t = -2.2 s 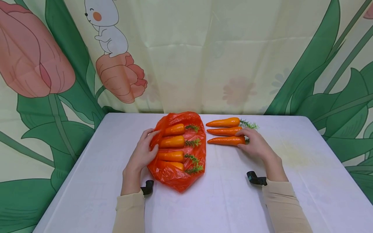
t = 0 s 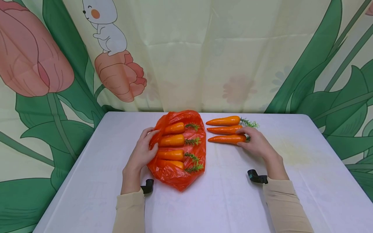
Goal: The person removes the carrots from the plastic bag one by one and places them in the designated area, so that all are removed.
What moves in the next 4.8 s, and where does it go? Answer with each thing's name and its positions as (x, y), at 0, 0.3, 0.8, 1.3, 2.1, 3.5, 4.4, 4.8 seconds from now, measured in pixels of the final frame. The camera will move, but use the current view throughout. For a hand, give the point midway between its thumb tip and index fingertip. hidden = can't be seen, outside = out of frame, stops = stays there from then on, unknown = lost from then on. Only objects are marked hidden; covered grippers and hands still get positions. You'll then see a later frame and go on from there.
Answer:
orange carrot with green leaves: (173, 155) (173, 155) (173, 155) (173, 155) (173, 155) (169, 155) (178, 145) (194, 143)
right hand: (240, 139) (240, 138) (234, 136) (220, 136) (195, 137) (172, 155) (183, 147) (199, 144)

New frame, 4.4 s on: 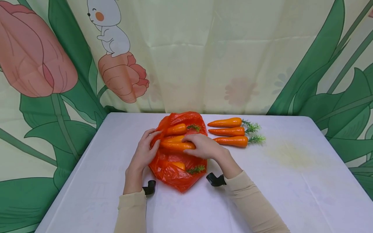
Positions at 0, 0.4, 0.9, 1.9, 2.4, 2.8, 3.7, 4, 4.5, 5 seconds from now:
orange carrot with green leaves: (180, 146) (196, 144) (216, 142) (230, 139) (230, 145) (230, 149) stops
right hand: (184, 148) (201, 145) (221, 145) (236, 141) (237, 146) (238, 151) (242, 152) (242, 151) (229, 150) (207, 149)

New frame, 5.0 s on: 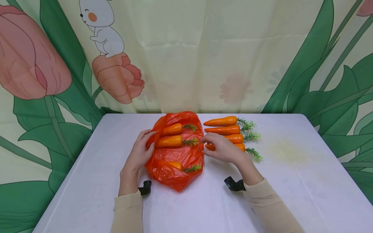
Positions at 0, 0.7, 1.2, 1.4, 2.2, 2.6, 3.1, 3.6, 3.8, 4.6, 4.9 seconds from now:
orange carrot with green leaves: (172, 165) (172, 165) (170, 164) (170, 164) (171, 161) (178, 153) (201, 143) (223, 129) (230, 125) (254, 115) (261, 113)
right hand: (203, 148) (175, 157) (169, 165) (170, 166) (176, 161) (186, 155) (207, 144) (231, 131) (238, 127) (261, 115) (269, 113)

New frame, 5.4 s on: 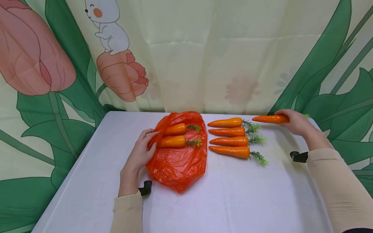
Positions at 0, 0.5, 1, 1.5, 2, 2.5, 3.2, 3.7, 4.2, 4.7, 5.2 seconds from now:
orange carrot with green leaves: (273, 119) (276, 125) (275, 128) (277, 127) (277, 128) (277, 127) (275, 125) (275, 124) (275, 125) (277, 127) (278, 128)
right hand: (281, 120) (285, 125) (284, 128) (286, 128) (286, 128) (287, 126) (285, 124) (286, 125) (285, 125) (286, 127) (287, 129)

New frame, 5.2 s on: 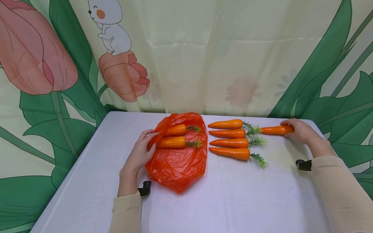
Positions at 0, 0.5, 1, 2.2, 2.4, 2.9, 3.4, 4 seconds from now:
right hand: (287, 131) (286, 130) (287, 127) (232, 121) (221, 122) (203, 125) (190, 131) (181, 138)

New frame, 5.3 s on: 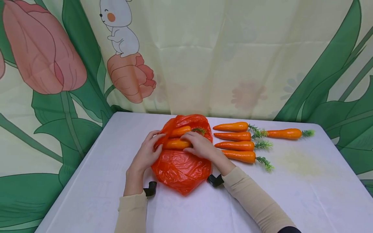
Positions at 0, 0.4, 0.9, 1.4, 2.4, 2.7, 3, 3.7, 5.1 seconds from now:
orange carrot with green leaves: (177, 144) (177, 144) (178, 143) (185, 141) (213, 140) (222, 140) (233, 139) (257, 138) (289, 142)
right hand: (183, 145) (183, 145) (185, 143) (193, 140) (221, 141) (230, 141) (243, 141) (267, 140) (300, 144)

